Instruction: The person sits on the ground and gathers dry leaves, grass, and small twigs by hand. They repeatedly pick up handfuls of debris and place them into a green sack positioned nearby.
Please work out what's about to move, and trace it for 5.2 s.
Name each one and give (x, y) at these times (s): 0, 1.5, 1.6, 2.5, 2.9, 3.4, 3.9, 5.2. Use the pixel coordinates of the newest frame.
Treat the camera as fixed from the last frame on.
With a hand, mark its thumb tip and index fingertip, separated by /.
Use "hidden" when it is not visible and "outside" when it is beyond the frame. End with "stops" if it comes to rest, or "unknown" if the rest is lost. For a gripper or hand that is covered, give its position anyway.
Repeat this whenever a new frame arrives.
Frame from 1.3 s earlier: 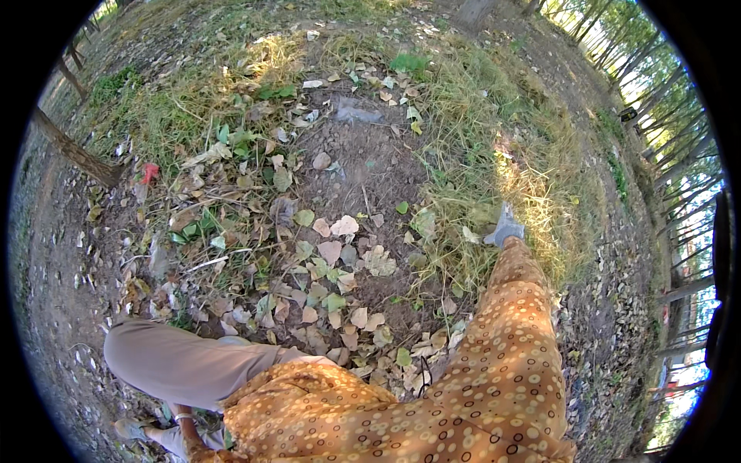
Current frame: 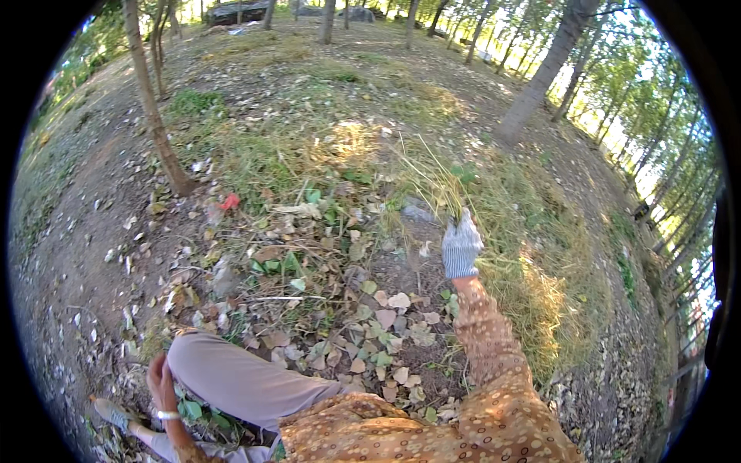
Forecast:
bunch of long grass stalks: (452, 206) (344, 317) (343, 319) (381, 337) (380, 324) (341, 300) (207, 287) (133, 303)
left hand: (168, 364)/(166, 356) (309, 288)/(317, 298) (309, 289)/(317, 299) (313, 298)/(326, 306) (282, 274)/(290, 291) (176, 224)/(185, 236) (43, 261)/(52, 265) (90, 402)/(102, 403)
right hand: (450, 221)/(464, 209) (363, 260)/(373, 244) (369, 244)/(379, 229) (308, 328)/(307, 313) (369, 337)/(372, 303) (481, 325)/(478, 314) (462, 310)/(466, 298) (176, 210)/(178, 220)

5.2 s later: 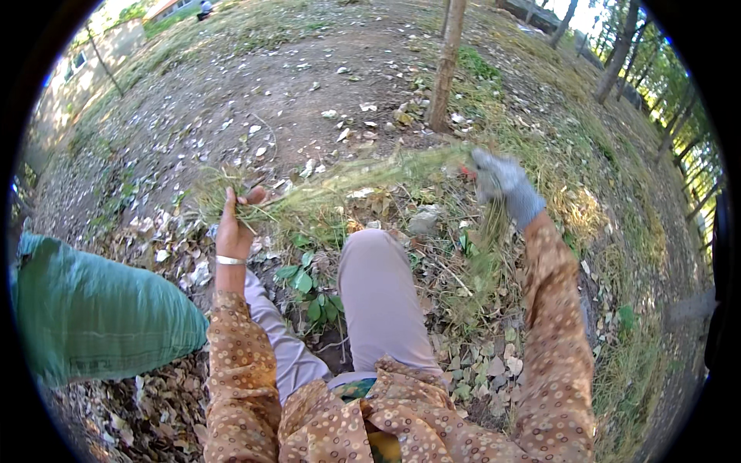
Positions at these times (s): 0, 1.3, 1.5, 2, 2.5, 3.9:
bunch of long grass stalks: (376, 174) (326, 254) (331, 247) (324, 263) (334, 287) (377, 272)
bundle of green weeds and dry leaves: (318, 260) (318, 260) (318, 260) (318, 260) (318, 260) (338, 243)
left hand: (226, 191)/(240, 203) (250, 263)/(252, 272) (257, 264)/(263, 276) (268, 265)/(274, 272) (287, 286)/(284, 301) (328, 256)/(329, 250)
right hand: (481, 151)/(469, 157) (377, 227)/(372, 212) (394, 212)/(403, 191) (366, 213)/(373, 223) (374, 244)/(377, 249) (374, 256)/(375, 261)

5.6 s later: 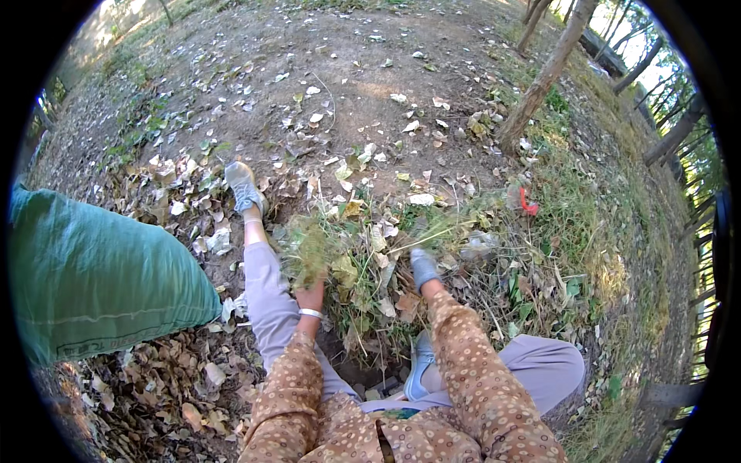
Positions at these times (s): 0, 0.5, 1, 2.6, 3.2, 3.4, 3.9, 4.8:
bunch of long grass stalks: (347, 269) (355, 252) (380, 255) (382, 246) (369, 261) (370, 276) (394, 261) (399, 286)
bundle of green weeds and dry leaves: (365, 284) (367, 283) (374, 289) (376, 291) (369, 293) (359, 294) (384, 297) (386, 306)
left hand: (328, 268)/(323, 263) (339, 271)/(343, 270) (377, 273)/(368, 275) (366, 270)/(379, 263) (385, 281)/(386, 273) (360, 272)/(368, 272) (395, 280)/(388, 266) (397, 295)/(397, 287)
right hand: (414, 253)/(415, 255) (367, 265)/(387, 266) (391, 268)/(391, 273) (373, 197)/(408, 152) (407, 276)/(400, 260) (398, 289)/(403, 280) (389, 307)/(393, 295) (421, 277)/(422, 269)

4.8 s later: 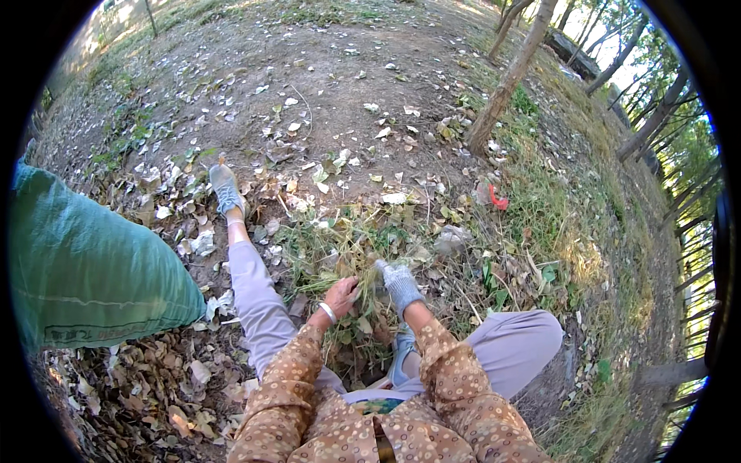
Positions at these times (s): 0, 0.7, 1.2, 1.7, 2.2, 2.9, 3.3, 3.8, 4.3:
bunch of long grass stalks: (361, 280) (348, 278) (349, 289) (350, 289) (364, 274) (336, 275) (318, 271) (347, 277) (368, 283)
bundle of green weeds and dry leaves: (351, 284) (345, 282) (343, 283) (343, 283) (362, 284) (348, 271) (338, 271) (339, 284) (360, 277)
left hand: (360, 290)/(360, 284) (349, 293)/(355, 289) (344, 288)/(348, 283) (356, 299)/(358, 281) (365, 291)/(371, 279) (340, 286)/(353, 282) (320, 282)/(325, 277) (342, 293)/(331, 274) (357, 281)/(357, 277)
right hand: (380, 268)/(380, 263) (363, 286)/(351, 271) (368, 297)/(365, 289) (352, 287)/(346, 289) (368, 304)/(363, 273) (348, 295)/(332, 282) (330, 281)/(330, 277) (353, 271)/(356, 270) (361, 302)/(363, 302)

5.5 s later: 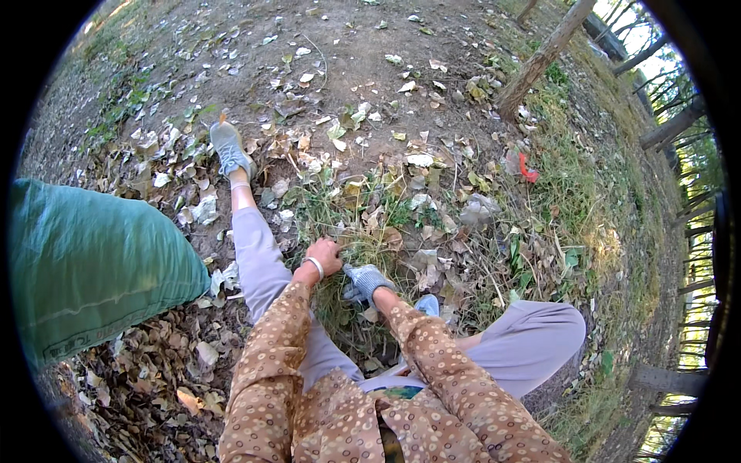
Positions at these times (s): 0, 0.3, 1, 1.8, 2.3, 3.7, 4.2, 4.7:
bunch of long grass stalks: (352, 255) (351, 256) (336, 246) (330, 258) (340, 252) hidden hidden hidden
bundle of green weeds and dry leaves: (359, 255) (352, 256) (348, 243) (340, 249) (337, 246) (329, 142) (343, 68) (340, 92)
left hand: (337, 257)/(338, 253) (345, 270)/(343, 256) (337, 270)/(337, 262) (333, 267)/(299, 262) (338, 279)/(312, 269) (327, 229)/(303, 201) (221, 320)/(205, 309) (245, 345)/(232, 337)
right hand: (344, 264)/(345, 273) (355, 256)/(347, 260) (346, 261)/(345, 253) (351, 257)/(350, 241) (363, 279)/(372, 278) (383, 227)/(395, 212) (373, 74)/(379, 74) (438, 195)/(446, 182)

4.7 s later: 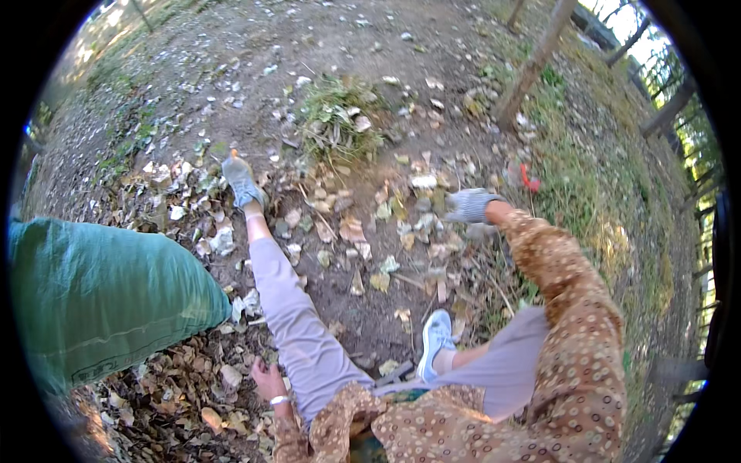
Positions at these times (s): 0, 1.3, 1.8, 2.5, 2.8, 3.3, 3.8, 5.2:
heap of twigs and leaves: (498, 284) (521, 281) (525, 267) (538, 281) (538, 283) (538, 283) (538, 283) (505, 253)
left hand: (267, 366)/(254, 359) (346, 208)/(343, 197) (346, 320)/(346, 311) (349, 338)/(349, 328) (325, 320)/(320, 306) (308, 350)/(304, 327) (466, 266)/(463, 243) (495, 268)/(481, 269)
right hand: (443, 217)/(450, 203) (490, 312)/(494, 293) (483, 273)/(493, 257) (533, 321)/(539, 316) (488, 359)/(511, 358) (463, 356)/(485, 350) (470, 363)/(473, 357) (506, 276)/(501, 266)

